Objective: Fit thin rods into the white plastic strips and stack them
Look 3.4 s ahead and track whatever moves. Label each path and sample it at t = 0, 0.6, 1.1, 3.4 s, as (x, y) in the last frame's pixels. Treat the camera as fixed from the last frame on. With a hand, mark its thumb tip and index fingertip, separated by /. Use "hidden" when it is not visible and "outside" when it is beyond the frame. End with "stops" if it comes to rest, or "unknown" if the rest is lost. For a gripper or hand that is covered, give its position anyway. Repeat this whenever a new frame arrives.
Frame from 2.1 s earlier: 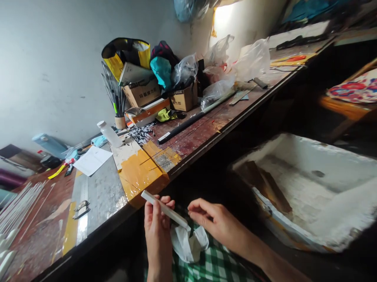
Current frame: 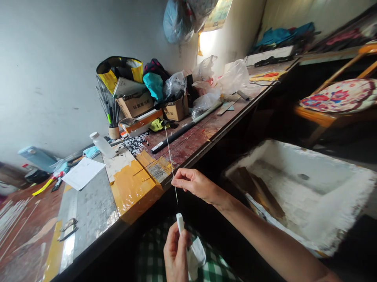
white plastic strip: (182, 232) (177, 230) (179, 230) (170, 213)
thin rod: (171, 164) (165, 172) (170, 165) (130, 182)
left hand: (185, 230)/(185, 224) (179, 225)/(179, 220) (183, 227)/(183, 222) (160, 199)/(164, 201)
right hand: (172, 182)/(177, 186) (176, 201)/(175, 203) (174, 208)/(176, 210) unknown

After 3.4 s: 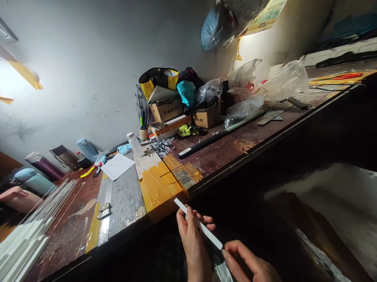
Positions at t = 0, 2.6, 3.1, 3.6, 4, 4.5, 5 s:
white plastic strip: (199, 224) (197, 222) (188, 228) (188, 233) (196, 242) (173, 237) (164, 238)
thin rod: (159, 183) (158, 182) (155, 181) (188, 181) (215, 195) (173, 188) (163, 192)
left hand: (188, 207)/(192, 210) (183, 208)/(188, 205) (175, 210)/(180, 205) (181, 226)/(192, 223) (197, 242)/(200, 237) (175, 233)/(173, 228) (166, 234)/(165, 230)

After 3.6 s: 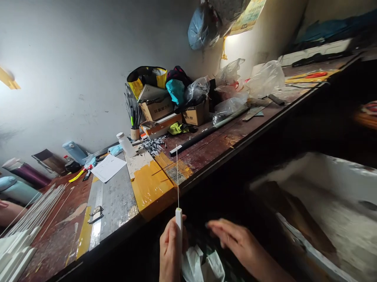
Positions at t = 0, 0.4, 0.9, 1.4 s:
white plastic strip: (179, 227) (187, 234) (165, 232) (157, 234)
thin rod: (178, 177) (203, 189) (164, 185) (155, 190)
left hand: (172, 221)/(183, 217) (188, 235)/(191, 230) (167, 228)/(165, 224) (158, 230)/(158, 227)
right hand: (213, 231)/(204, 230) (194, 197)/(190, 200) (181, 173)/(176, 173) (179, 169)/(173, 173)

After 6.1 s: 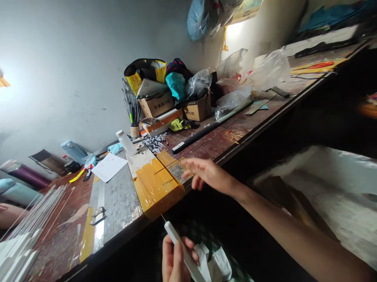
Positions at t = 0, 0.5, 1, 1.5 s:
white plastic strip: (184, 251) (190, 215) (190, 215) (190, 222)
thin rod: (162, 216) (151, 186) (150, 185) (148, 190)
left hand: (179, 238)/(179, 239) (180, 204)/(179, 201) (179, 200)/(181, 201) (176, 203)/(180, 204)
right hand: (187, 166)/(181, 166) (220, 234)/(221, 243) (221, 234)/(220, 245) unknown

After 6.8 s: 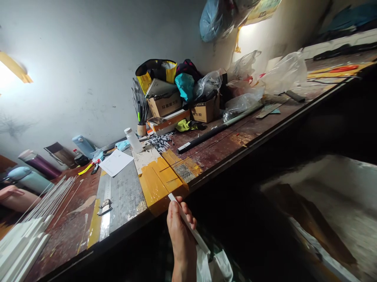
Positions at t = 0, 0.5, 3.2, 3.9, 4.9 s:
white plastic strip: (189, 224) (186, 235) hidden (156, 231) (98, 279)
thin rod: (158, 179) hidden hidden (166, 225) (103, 216)
left hand: (175, 199)/(181, 199) (183, 210)/(194, 209) unknown

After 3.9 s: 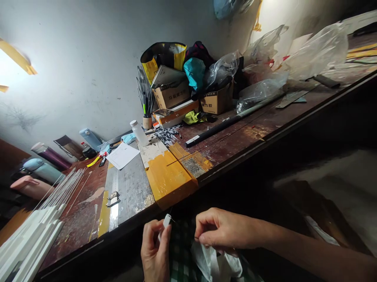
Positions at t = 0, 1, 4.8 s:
white plastic strip: (165, 227) (108, 269) (158, 272)
thin rod: (175, 222) (112, 209) (135, 227)
left hand: (169, 226)/(165, 227) (108, 242)/(114, 252) (152, 269)/(155, 254)
right hand: (205, 233)/(198, 236) (124, 224)/(114, 224) unknown

